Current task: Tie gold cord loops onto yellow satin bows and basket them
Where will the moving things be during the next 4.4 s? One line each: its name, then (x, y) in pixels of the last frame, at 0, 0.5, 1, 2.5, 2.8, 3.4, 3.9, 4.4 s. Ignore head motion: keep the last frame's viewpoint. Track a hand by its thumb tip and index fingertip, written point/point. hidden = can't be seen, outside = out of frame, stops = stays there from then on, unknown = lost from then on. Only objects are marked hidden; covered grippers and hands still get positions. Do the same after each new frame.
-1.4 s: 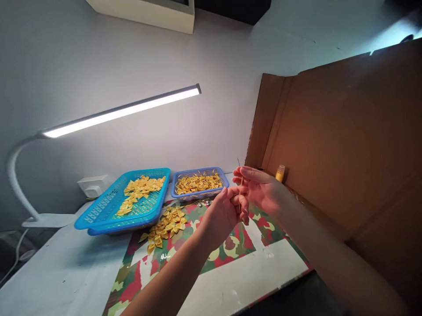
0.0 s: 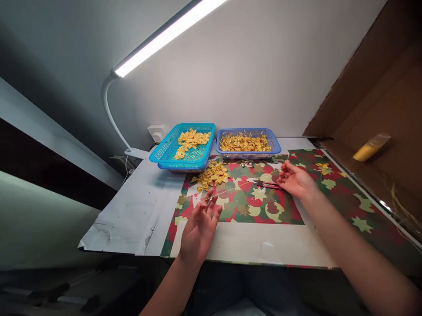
gold cord: (244, 183) (254, 190) (282, 197) (268, 218) (267, 221) stops
yellow satin bow: hidden hidden (197, 187) (244, 190) (242, 185) (243, 189) (244, 191) (246, 193)
left hand: (201, 202)/(204, 208) (211, 213)/(214, 225) (202, 190)/(202, 189) (245, 191)/(248, 187) (241, 186)/(241, 182) (242, 188)/(243, 184) (243, 191)/(245, 185) (246, 194)/(247, 189)
right hand: (283, 157)/(286, 165) (296, 153)/(298, 159) (293, 154)/(295, 157) (250, 184)/(249, 190) (251, 193)/(249, 195) (249, 194)/(248, 199) stops

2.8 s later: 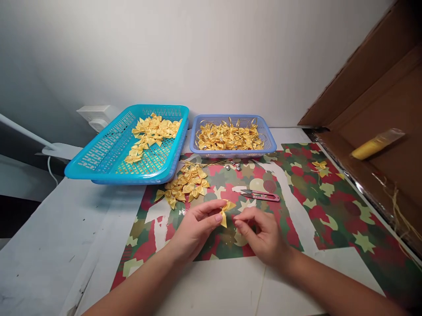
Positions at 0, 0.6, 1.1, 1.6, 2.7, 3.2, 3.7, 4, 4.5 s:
gold cord: (263, 276) (263, 283) (262, 284) (262, 284) (264, 286) (322, 226) (305, 210) (266, 213) (263, 223)
yellow satin bow: (226, 212) (228, 218) (229, 221) (232, 226) (232, 231) (225, 217) (219, 199) stops
left hand: (225, 215)/(225, 204) (225, 222)/(228, 209) (228, 227)/(231, 211) (232, 231)/(234, 216) (233, 227)/(239, 219) (221, 221)/(234, 213) (215, 192)/(223, 180) (229, 170)/(230, 172) (245, 177)/(242, 174)
right hand: (238, 221)/(237, 225) (236, 223)/(235, 231) (236, 225)/(236, 233) (235, 225)/(236, 235) (239, 219)/(231, 229) unknown

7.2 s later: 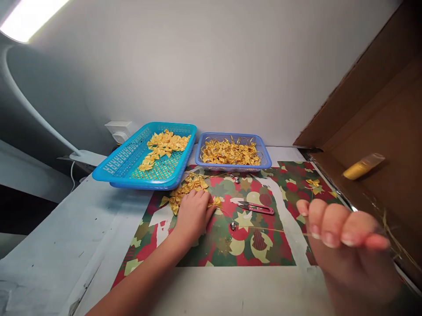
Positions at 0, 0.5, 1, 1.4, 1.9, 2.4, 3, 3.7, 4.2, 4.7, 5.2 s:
gold cord: (274, 230) (237, 226) (236, 226) (238, 225) (238, 225) (237, 225) (236, 225) (235, 227) (232, 218) (228, 219) (223, 219)
yellow satin bow: (216, 203) (232, 221) (233, 218) (235, 220) (234, 221) (234, 221) (236, 224) (235, 225) (232, 213) (226, 208) (222, 208)
small silver bell: (233, 226) (232, 225) (232, 224) hidden hidden hidden hidden hidden (230, 233) (228, 236) (224, 238)
left hand: (213, 205)/(210, 206) (238, 224)/(230, 223) (235, 219)/(230, 222) (235, 222)/(228, 225) (232, 225)/(226, 227) (229, 228)/(224, 230) (229, 229)/(227, 236) (229, 227)/(225, 235) (230, 217)/(227, 231) (224, 215)/(221, 226) (218, 210)/(217, 221)
right hand: (380, 239)/(349, 254) (238, 213)/(241, 231) (239, 217)/(244, 237) (240, 224)/(251, 242) (240, 227)/(250, 243) (238, 228)/(246, 246) (238, 225)/(237, 245) (233, 228)/(232, 220) (237, 206)/(235, 212) (228, 204)/(228, 208) (223, 202)/(223, 203)

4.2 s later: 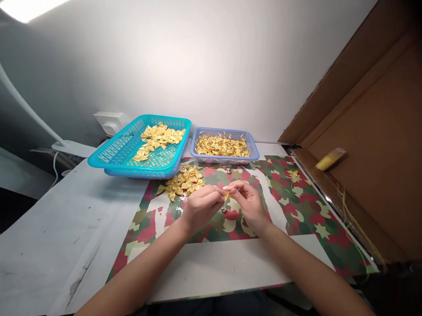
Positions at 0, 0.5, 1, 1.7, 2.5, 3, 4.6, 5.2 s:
gold cord: (226, 198) (222, 199) (219, 199) (237, 182) (271, 163) (266, 170) hidden hidden
yellow satin bow: (226, 195) (220, 191) (216, 192) (218, 194) (224, 209) (224, 210) (228, 216) (238, 231)
small silver bell: (225, 210) (223, 213) (220, 214) (215, 208) (225, 206) hidden hidden hidden
left hand: (224, 197)/(222, 208) (219, 196)/(216, 206) (214, 193)/(213, 202) (211, 195)/(214, 198) (224, 206)/(222, 206) (230, 205)/(230, 206) (224, 215)/(224, 222) (232, 236)/(233, 235)
right hand: (231, 188)/(229, 194) (222, 186)/(222, 190) (218, 185)/(218, 187) (277, 121)/(280, 124) (327, 100)/(332, 107) (304, 128)/(306, 131) unknown

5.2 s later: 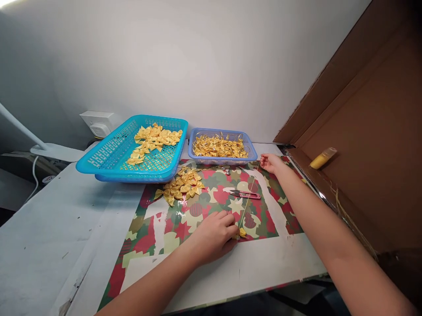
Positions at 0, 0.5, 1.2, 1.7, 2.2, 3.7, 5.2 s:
gold cord: hidden (250, 197) (247, 208) (243, 207) (248, 204) (240, 211) (234, 197)
left hand: (235, 239)/(236, 237) (239, 240)/(240, 232) (242, 253)/(240, 238) (239, 241)/(239, 237) (235, 235)/(237, 237) (239, 233)/(236, 238) (229, 203)/(223, 209)

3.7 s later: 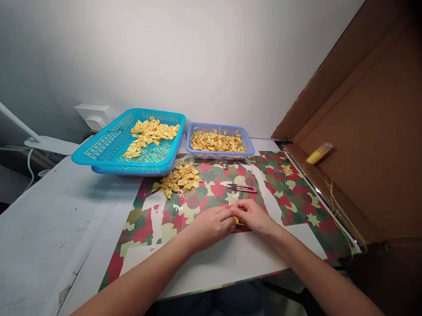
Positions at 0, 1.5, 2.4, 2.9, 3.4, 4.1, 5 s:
gold cord: (236, 204) (230, 189) (221, 198) (224, 194) (224, 189) (229, 191) (226, 197)
left hand: (234, 224)/(232, 229) (225, 195)/(219, 201) (210, 199)/(207, 204) (220, 196)/(218, 197) (216, 191)/(215, 200) (224, 195)/(230, 195) (224, 189)/(222, 193)
right hand: (226, 209)/(235, 217) (240, 184)/(232, 180) (232, 193)/(227, 193) (235, 190)/(228, 193) (237, 187)/(231, 188) (243, 185)/(235, 183) (225, 204)/(225, 207)

